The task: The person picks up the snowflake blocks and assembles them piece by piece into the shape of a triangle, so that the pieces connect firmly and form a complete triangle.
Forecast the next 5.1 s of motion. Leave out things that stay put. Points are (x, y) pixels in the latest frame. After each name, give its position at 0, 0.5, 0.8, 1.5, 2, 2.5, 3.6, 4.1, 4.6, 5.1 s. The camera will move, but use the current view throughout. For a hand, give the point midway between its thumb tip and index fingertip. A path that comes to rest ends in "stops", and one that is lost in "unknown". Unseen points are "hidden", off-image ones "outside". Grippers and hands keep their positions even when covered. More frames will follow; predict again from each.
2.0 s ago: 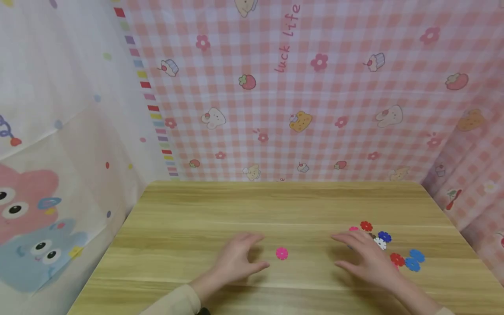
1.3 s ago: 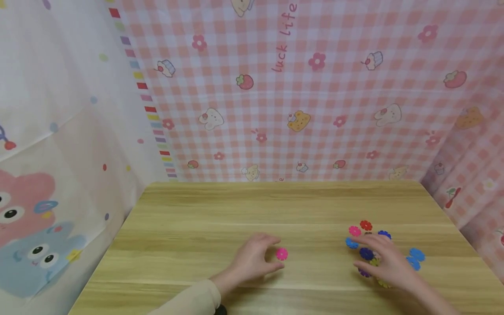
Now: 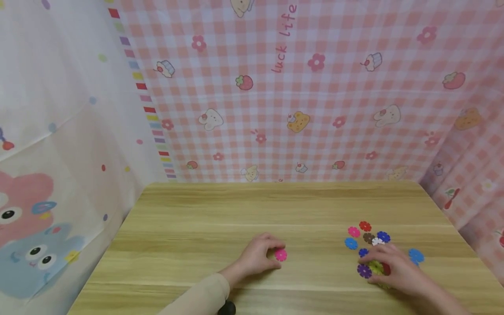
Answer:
pink snowflake block: (281, 255) (281, 256) (280, 258) (277, 255) (275, 252) (279, 251) (281, 246) (281, 244) (281, 244) (276, 241)
purple snowflake block: (365, 270) (365, 270) (365, 270) (345, 264) (317, 249) (300, 245) (291, 243) (289, 241) stops
left hand: (281, 251) (279, 253) (278, 254) (278, 251) (273, 247) (277, 245) (279, 240) (278, 239) stops
right hand: (357, 266) (356, 267) (357, 267) (339, 257) (312, 244) (297, 238) (289, 238) stops

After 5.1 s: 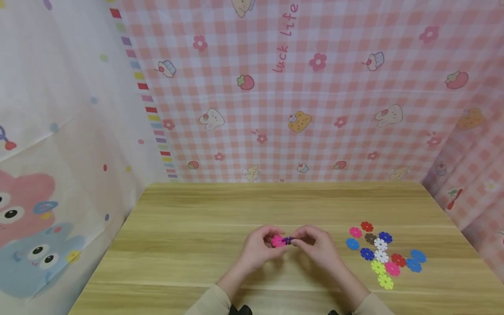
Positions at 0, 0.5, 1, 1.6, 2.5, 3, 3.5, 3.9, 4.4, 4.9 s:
pink snowflake block: (277, 242) (275, 241) (272, 241) (269, 240) (268, 241) (268, 241) (269, 241) (267, 241) (266, 240) (270, 241)
light blue snowflake block: (418, 256) (418, 256) (418, 256) (418, 256) (418, 256) (419, 256) (420, 255) (424, 255) (425, 250) (387, 238)
right hand: (288, 236) (293, 236) (339, 234) (395, 244) (407, 251) (408, 251) (410, 252) (414, 250) (414, 243) (378, 233)

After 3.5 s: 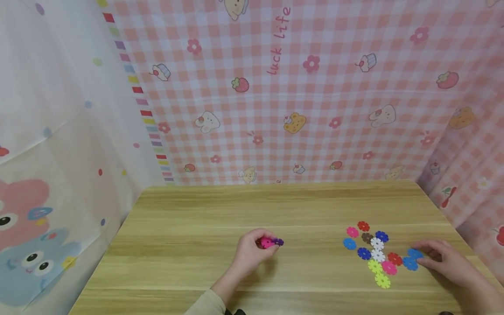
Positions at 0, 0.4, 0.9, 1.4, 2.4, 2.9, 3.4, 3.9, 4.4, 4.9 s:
light blue snowflake block: (416, 254) (420, 253) (420, 249) (382, 237) (298, 244) (296, 243) (294, 244) stops
right hand: (406, 251) (411, 248) (410, 241) (374, 232) (296, 237) (293, 238) (292, 238) stops

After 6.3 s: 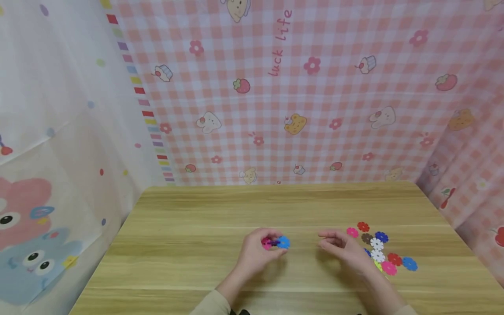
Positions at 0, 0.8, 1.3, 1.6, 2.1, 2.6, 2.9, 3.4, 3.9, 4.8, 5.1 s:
light blue snowflake block: (409, 263) (409, 263) (409, 263) (410, 263) (409, 262) (416, 261) (415, 259) (367, 242) (318, 242) (298, 243) (295, 243)
right hand: (316, 234) (393, 243) (400, 254) (400, 255) (400, 258) (405, 254) (404, 249) (360, 236) (313, 237) (296, 238) (293, 238)

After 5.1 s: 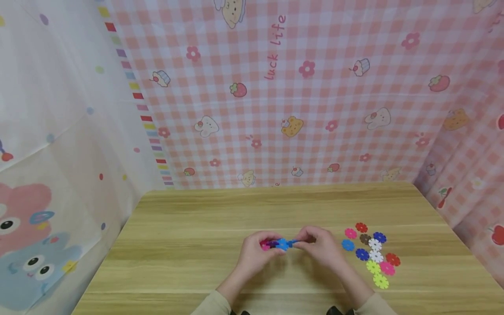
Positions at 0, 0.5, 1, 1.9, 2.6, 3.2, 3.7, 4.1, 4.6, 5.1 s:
pink snowflake block: (265, 245) (265, 245) (265, 241) (260, 234) (255, 237) (250, 236) stops
purple snowflake block: (273, 244) (272, 244) (273, 244) (270, 234) (264, 237) (259, 236) stops
light blue snowflake block: (282, 244) (281, 244) (283, 243) (279, 237) (274, 239) (269, 238) stops
light blue snowflake block: (292, 243) (291, 242) (292, 242) (289, 237) (283, 240) (278, 237) stops
left hand: (282, 240) (281, 239) (282, 239) (278, 233) (278, 234) (273, 233) stops
right hand: (291, 239) (289, 238) (292, 238) (289, 234) (307, 235) (361, 242) (382, 249) (385, 251) (386, 254) (389, 245)

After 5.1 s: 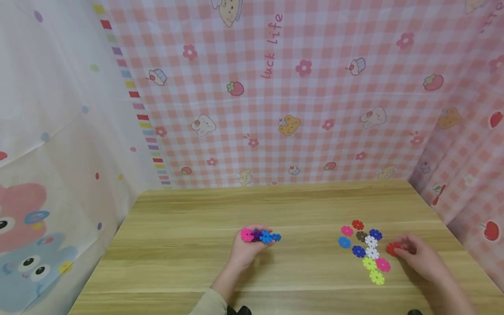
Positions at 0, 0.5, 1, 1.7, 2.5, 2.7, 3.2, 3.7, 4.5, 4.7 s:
pink snowflake block: (247, 235) (249, 235) (253, 235) (255, 235) (252, 232) (255, 225) (277, 204) stops
purple snowflake block: (257, 236) (259, 235) (262, 236) (264, 237) (260, 235) (263, 231) (280, 212) stops
light blue snowflake block: (266, 237) (268, 237) (272, 238) (273, 239) (270, 238) (270, 236) (282, 222) stops
light blue snowflake block: (276, 237) (277, 237) (282, 239) (283, 241) (280, 241) (279, 242) (286, 231) (282, 231) stops
red snowflake block: (395, 249) (354, 241) (307, 241) (294, 242) (289, 244) (287, 247) (288, 239) (284, 238) (280, 240) (280, 239)
left hand: (270, 233) (272, 233) (276, 234) (277, 235) (275, 234) (274, 232) (272, 227) (282, 235) stops
right hand: (385, 242) (346, 233) (304, 233) (290, 235) (285, 238) (285, 243) (287, 234) (285, 233) (298, 232) (309, 234)

